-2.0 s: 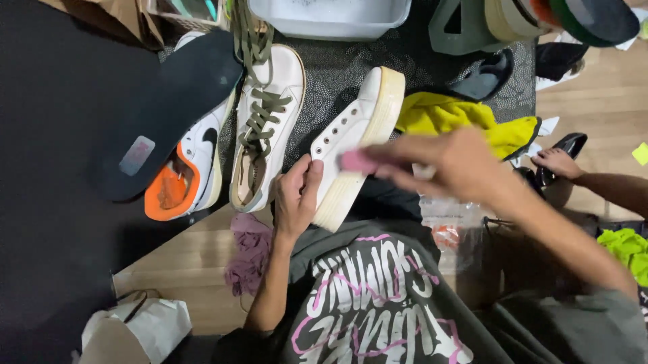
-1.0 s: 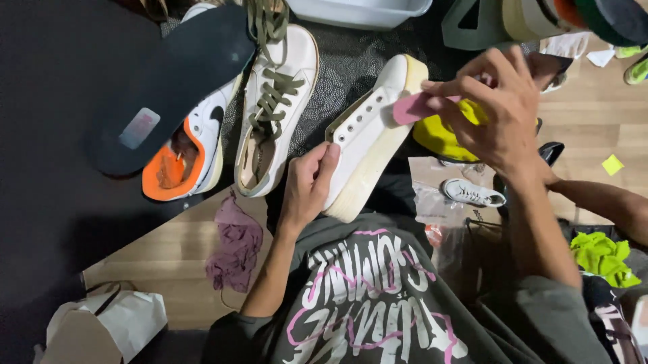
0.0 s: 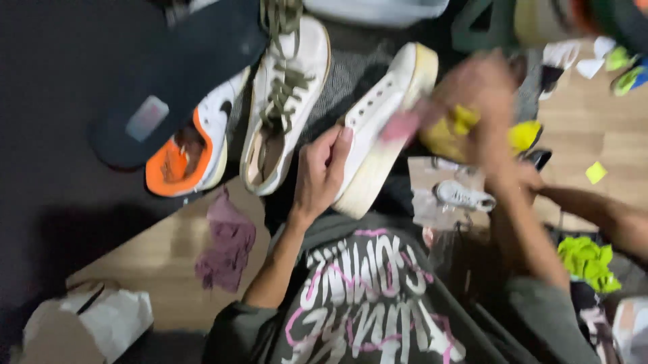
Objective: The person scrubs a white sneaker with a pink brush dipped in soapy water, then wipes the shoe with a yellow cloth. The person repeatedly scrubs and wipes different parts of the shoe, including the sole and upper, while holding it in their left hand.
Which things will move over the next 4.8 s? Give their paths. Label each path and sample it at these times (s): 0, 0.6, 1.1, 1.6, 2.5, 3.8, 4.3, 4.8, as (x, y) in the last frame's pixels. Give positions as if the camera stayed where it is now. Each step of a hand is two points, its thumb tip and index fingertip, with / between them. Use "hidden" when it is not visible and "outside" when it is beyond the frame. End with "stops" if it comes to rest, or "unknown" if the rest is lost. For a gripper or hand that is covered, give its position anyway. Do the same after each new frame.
white platform sneaker without laces: (383, 126) (381, 117) (387, 112) (380, 109) (379, 128) (374, 129) (377, 145) (355, 138)
pink scrubbing brush: (413, 119) (426, 108) (374, 178) (435, 105) (409, 167) (446, 86) (434, 99) (438, 102)
left hand: (348, 133)/(341, 162) (342, 122)/(338, 158) (346, 126)/(340, 153) (336, 151)/(357, 98) (290, 157)/(362, 104) (271, 153)/(357, 115) (351, 154)/(372, 147) (337, 170)/(324, 143)
right hand: (429, 106)/(440, 110) (447, 92)/(446, 97) (380, 169)/(379, 178) (440, 108)/(441, 110) (418, 175)/(446, 177) (441, 94)/(462, 89) (437, 107)/(430, 97) (448, 102)/(432, 93)

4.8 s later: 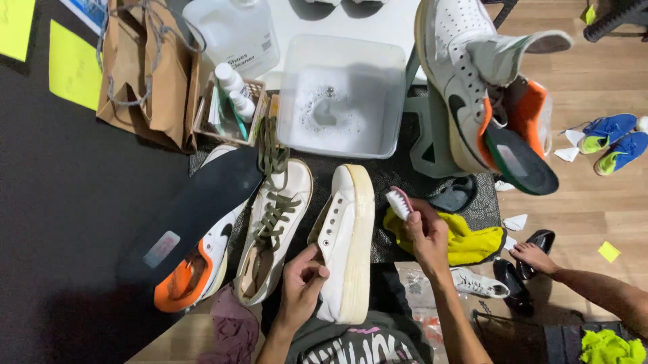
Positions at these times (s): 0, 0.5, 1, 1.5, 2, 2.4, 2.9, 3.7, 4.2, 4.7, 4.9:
pink scrubbing brush: (406, 211) (410, 218) (418, 178) (400, 179) (390, 170) (350, 126) (349, 117) (371, 136) (378, 111) (389, 168) (374, 240)
left hand: (328, 274)/(317, 248) (318, 272)/(316, 243) (325, 268)/(327, 247) (337, 271)/(341, 263) (334, 263)/(339, 253) (340, 260)/(344, 251) (331, 260)/(339, 252) (326, 249)/(328, 260) (329, 247)/(330, 256) (329, 238)/(331, 248) (327, 237)/(331, 250)
right hand: (412, 213)/(402, 202) (407, 238)/(408, 208) (436, 164)/(406, 179) (419, 196)/(386, 159) (392, 183)/(387, 150) (358, 130)/(350, 129) (359, 120)/(358, 116) (375, 140)/(368, 127) (389, 127)/(386, 103) (401, 184)/(396, 158) (376, 240)/(378, 230)

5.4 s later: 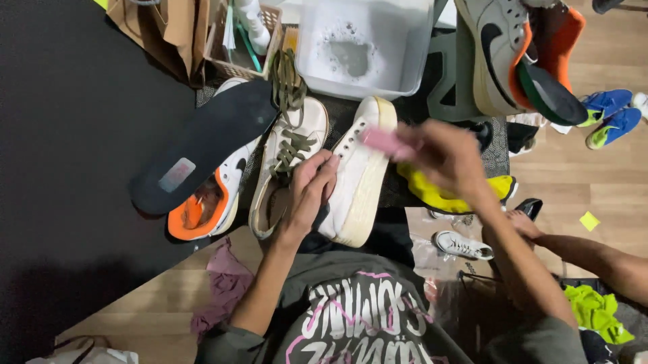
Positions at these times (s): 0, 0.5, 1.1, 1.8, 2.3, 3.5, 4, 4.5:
white platform sneaker without laces: (357, 172) (356, 168) (376, 159) (372, 168) (391, 182) (403, 175) (368, 162) (356, 162)
pink scrubbing brush: (399, 148) (401, 136) (417, 144) (320, 186) (337, 189) (387, 246) (335, 190) (390, 215)
left hand: (335, 157)/(338, 175) (333, 156)/(340, 172) (408, 195)/(402, 186) (317, 191)/(330, 202) (343, 190)/(330, 197) (378, 239)/(371, 248) (332, 193)/(336, 198) (375, 254)/(382, 229)
right hand: (399, 155)/(406, 147) (401, 150)/(406, 137) (422, 160)/(430, 131) (343, 255)/(361, 204) (384, 262)/(405, 248) (407, 247)/(430, 231) (345, 259)/(367, 235) (374, 219)/(376, 215)

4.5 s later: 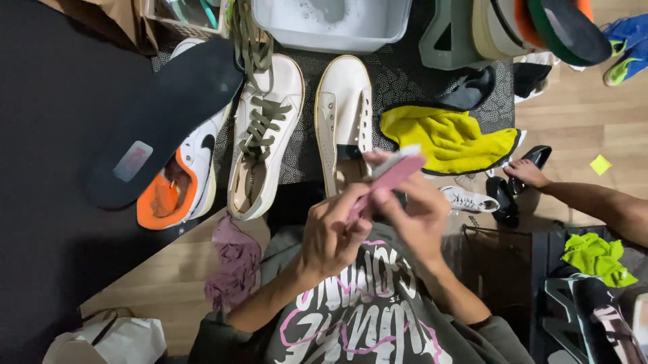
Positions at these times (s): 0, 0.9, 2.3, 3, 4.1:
white platform sneaker without laces: (343, 126) (340, 131) (358, 168) (360, 134) (350, 129)
pink scrubbing brush: (383, 184) (401, 84) stops
yellow and grey cloth: (451, 136) (443, 138) (394, 124) (382, 166) (383, 182)
left hand: (364, 227)/(377, 198) (371, 194)/(349, 186) (396, 125)/(408, 82) (352, 162)/(385, 147) (346, 181)/(370, 181)
right hand: (365, 189)/(367, 184) (445, 135)/(460, 117) (364, 199)/(353, 176) (344, 226)/(345, 201) (374, 213)/(366, 193)

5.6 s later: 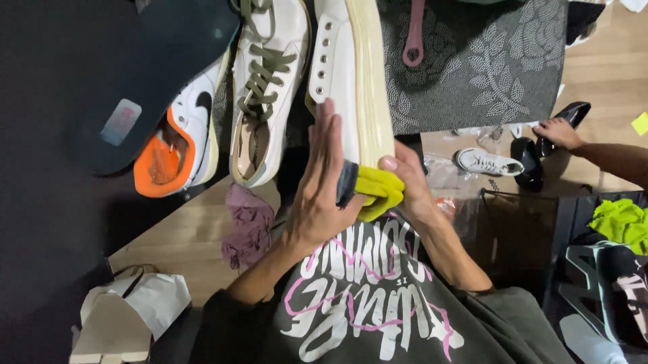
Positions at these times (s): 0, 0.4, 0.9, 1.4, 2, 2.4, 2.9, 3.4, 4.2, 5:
white platform sneaker without laces: (352, 86) (351, 79) (352, 81) (386, 91) (376, 98) (378, 129) (379, 122) (370, 112) (376, 107) (354, 100)
yellow and grey cloth: (370, 189) (329, 160) (317, 133) (314, 185) (312, 170) (318, 91) (342, 53) (406, 196) (420, 180) (424, 182)
left hand: (366, 170)/(338, 112) (286, 129)/(269, 83) (362, 183)/(381, 171) (297, 169)/(326, 177) (291, 137)/(308, 117) (311, 83)/(305, 48) (351, 55)/(342, 7) (397, 232)/(421, 234) (421, 207)/(440, 203) (417, 197)/(441, 191)
right hand: (390, 163)/(366, 150) (374, 173)/(351, 153) (382, 168)/(359, 151) (441, 139)/(374, 145) (363, 182)/(386, 169) (418, 188)/(420, 186) (419, 182)/(419, 190) (425, 165)/(421, 181) (435, 186)/(448, 205) (403, 203)/(411, 182)

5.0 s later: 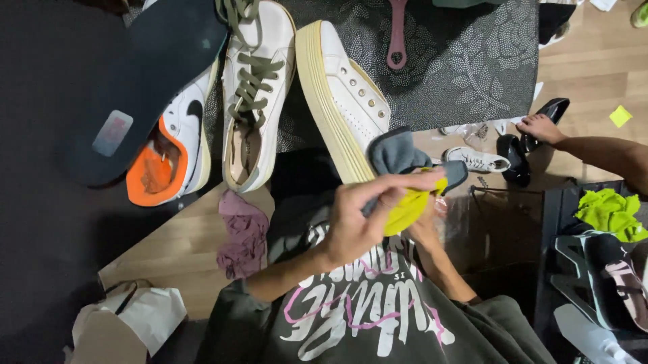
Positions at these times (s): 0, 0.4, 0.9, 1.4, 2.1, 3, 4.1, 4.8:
white platform sneaker without laces: (344, 106) (352, 112) (342, 109) (358, 127) (343, 113) (365, 106) stops
yellow and grey cloth: (413, 180) (331, 177) (372, 118) (354, 133) (395, 147) (342, 180) (364, 151) (388, 94)
left hand: (407, 195)/(429, 188) (292, 167)/(318, 156) (388, 174)/(411, 156) (329, 125)/(352, 112) (380, 163)/(399, 138) (290, 158)/(317, 138) (263, 137)/(273, 112) (328, 185)/(322, 129)
right hand: (394, 206)/(402, 186) (407, 185)/(410, 182) (423, 164)/(408, 153) (424, 161)/(404, 175) (408, 169)/(393, 180) (362, 200)/(402, 157) (465, 225)/(462, 177) (522, 128)/(482, 117)

